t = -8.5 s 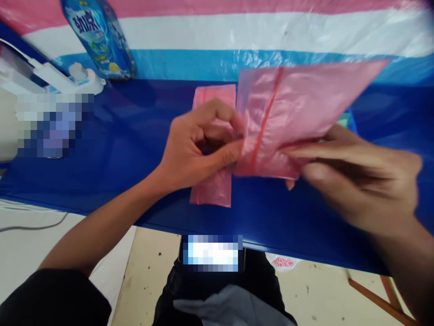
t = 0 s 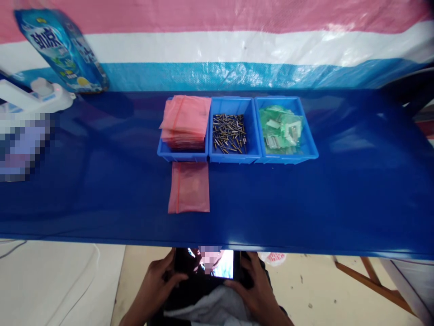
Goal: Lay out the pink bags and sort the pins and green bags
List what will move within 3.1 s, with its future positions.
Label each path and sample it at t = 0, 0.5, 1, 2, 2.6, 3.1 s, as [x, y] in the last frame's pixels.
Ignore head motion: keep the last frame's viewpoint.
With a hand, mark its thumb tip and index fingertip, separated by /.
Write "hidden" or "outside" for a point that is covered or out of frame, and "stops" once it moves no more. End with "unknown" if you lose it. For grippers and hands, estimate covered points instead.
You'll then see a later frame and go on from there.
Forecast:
pink zip bag with parts: [189, 187] [189, 187] [189, 187] [238, 143] [255, 140] [242, 146]
black smartphone: [207, 263] [203, 261] [197, 259] stops
left hand: [186, 269]/[183, 249] [172, 269]/[169, 245] [170, 188]/[177, 180] [238, 156]/[230, 169] [250, 178]/[228, 165] [213, 135]/[215, 115]
right hand: [227, 276]/[237, 248] [230, 274]/[237, 252] [222, 243]/[212, 226] [262, 137]/[276, 121] [231, 173]/[239, 113] unknown

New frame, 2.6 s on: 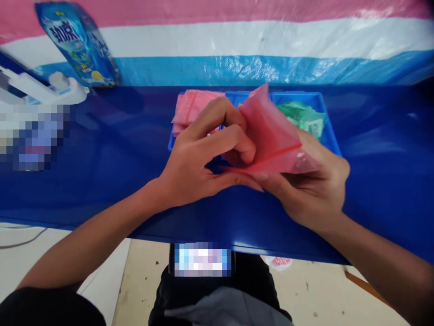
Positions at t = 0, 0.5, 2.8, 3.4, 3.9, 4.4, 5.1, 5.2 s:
pink zip bag with parts: [273, 138] [258, 143] [270, 105] [254, 119] [277, 112] [259, 132] [203, 108] [205, 107]
left hand: [270, 177]/[246, 162] [231, 129]/[236, 108] [211, 126]/[190, 122] [216, 142]/[217, 116] [219, 117]/[196, 119] unknown

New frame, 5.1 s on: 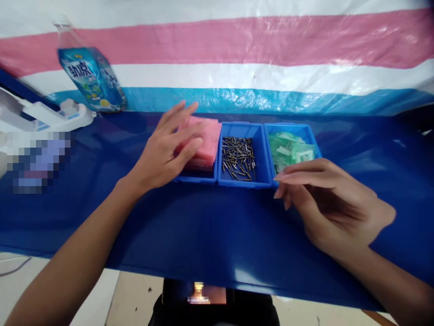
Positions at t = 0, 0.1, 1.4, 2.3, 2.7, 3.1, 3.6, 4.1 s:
left hand: [199, 142]/[206, 121] [205, 149]/[210, 131] [226, 189]/[227, 178] [224, 185]/[220, 180] stops
right hand: [286, 186]/[280, 178] [286, 187]/[274, 185] [263, 188]/[258, 180] [262, 190]/[258, 185] [263, 190]/[255, 185] stops

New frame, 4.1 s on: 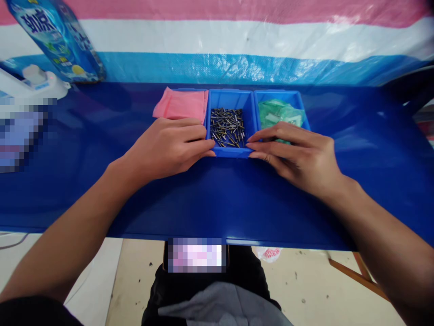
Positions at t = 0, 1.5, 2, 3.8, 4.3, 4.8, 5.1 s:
stack of pink bags: [181, 111] [181, 111] [181, 111] [172, 106] [169, 110] [210, 195] [213, 191]
left hand: [215, 153]/[208, 148] [216, 151]/[208, 149] [215, 149]/[209, 146] [124, 77]/[161, 101] [117, 73]/[160, 106] [168, 86]/[168, 60] [209, 152]/[218, 134]
right hand: [252, 158]/[245, 154] [253, 155]/[249, 150] [250, 155]/[246, 150] [181, 127]/[172, 98] [177, 121]/[147, 82] [210, 190]/[198, 168] [228, 225]/[189, 246]

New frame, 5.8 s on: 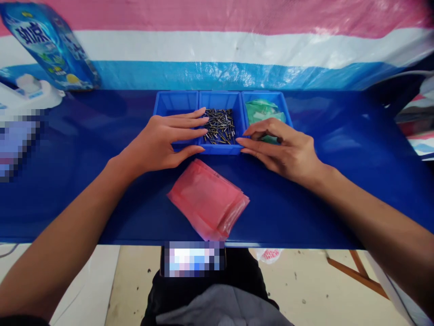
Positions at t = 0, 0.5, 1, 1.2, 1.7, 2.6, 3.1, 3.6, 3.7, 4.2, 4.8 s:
stack of pink bags: [207, 199] [207, 199] [209, 189] [213, 187] [190, 194] [205, 189] [216, 186] [221, 182] [223, 183] [228, 183] [227, 182]
left hand: [204, 151]/[214, 136] [158, 156]/[163, 166] [200, 219]/[200, 204] [204, 207]/[198, 194] [187, 195]/[162, 158] [221, 230]/[219, 183] [246, 219]/[247, 177] [255, 210]/[264, 177] [240, 213]/[246, 181] [194, 209]/[199, 184] [190, 185]/[191, 167]
right hand: [245, 151]/[235, 142] [190, 263]/[196, 180] [212, 208]/[217, 185] [207, 209]/[225, 184] [196, 246]/[205, 201] [212, 229]/[208, 170] [248, 219]/[249, 172] [258, 208]/[262, 172] [258, 207]/[260, 173] [235, 204]/[221, 180] [205, 201]/[193, 173]

